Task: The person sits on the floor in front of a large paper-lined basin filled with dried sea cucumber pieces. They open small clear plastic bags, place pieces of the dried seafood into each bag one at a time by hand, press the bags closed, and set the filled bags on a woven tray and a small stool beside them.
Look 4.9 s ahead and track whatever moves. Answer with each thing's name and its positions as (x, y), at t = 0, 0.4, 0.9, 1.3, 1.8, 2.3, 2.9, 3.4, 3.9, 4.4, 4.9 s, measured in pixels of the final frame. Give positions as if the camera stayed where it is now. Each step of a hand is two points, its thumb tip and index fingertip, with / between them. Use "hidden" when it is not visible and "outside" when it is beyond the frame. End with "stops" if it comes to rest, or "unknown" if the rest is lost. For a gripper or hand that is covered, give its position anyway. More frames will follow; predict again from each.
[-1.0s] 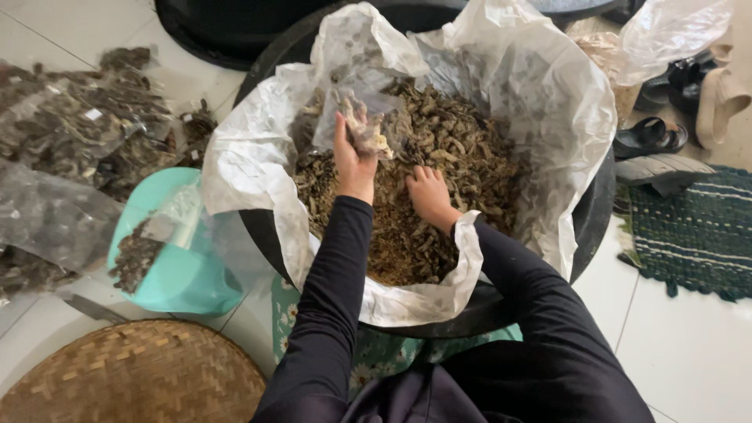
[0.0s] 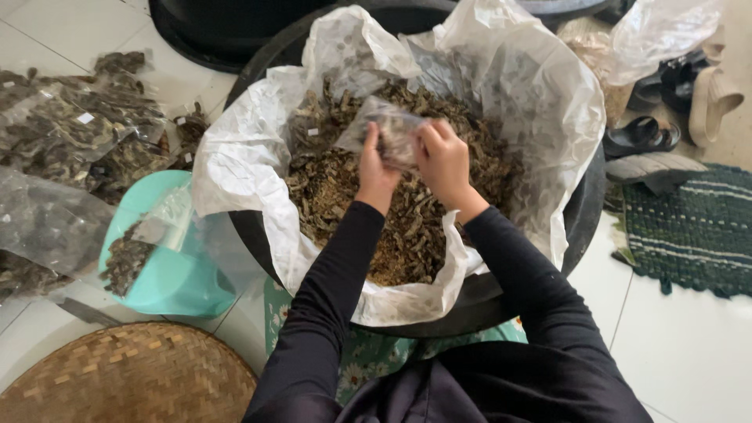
clear plastic bag of dried sea cucumber: (383, 133) (361, 127) (358, 128) (372, 132) (345, 125) (377, 119) (241, 131) (123, 368) (156, 378) stops
left hand: (367, 121)/(383, 118) (326, 117)/(346, 106) (331, 115)/(345, 109) (355, 123)/(369, 121) (325, 112)/(334, 105) (362, 114)/(378, 110) (216, 149)/(225, 123) (95, 396)/(114, 364) (164, 305)/(146, 322) (224, 220)/(222, 214) (227, 226)/(225, 225)
right hand: (414, 136)/(414, 128) (452, 145)/(446, 111) (426, 120)/(428, 107) (420, 123)/(415, 119) (419, 134)/(414, 124) (415, 136)/(408, 119) (422, 133)/(422, 113) (402, 153)/(395, 133) (401, 154)/(394, 134) (395, 164)/(382, 146) (397, 163)/(385, 145)

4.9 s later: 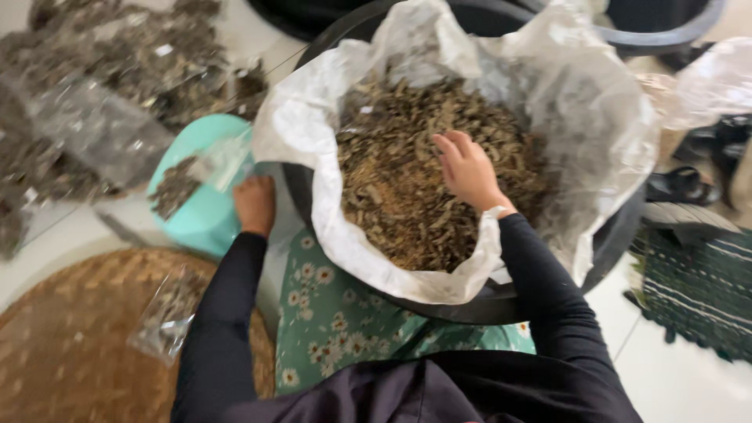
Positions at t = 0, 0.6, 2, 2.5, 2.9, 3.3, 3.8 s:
empty clear plastic bag: (268, 202) (364, 156) (466, 117) (438, 97) (427, 104) (452, 137) (385, 109)
left hand: (268, 181)/(266, 179) (307, 121)/(306, 100) (476, 140)/(458, 125) (474, 156)/(452, 130) (394, 101)/(399, 90) (435, 115)/(452, 94) (333, 93)/(334, 99)
right hand: (444, 156)/(437, 136) (480, 130)/(492, 106) (528, 117)/(533, 112) (456, 160)/(451, 122) (439, 160)/(438, 123) (442, 154)/(448, 114) (442, 197)/(461, 153)

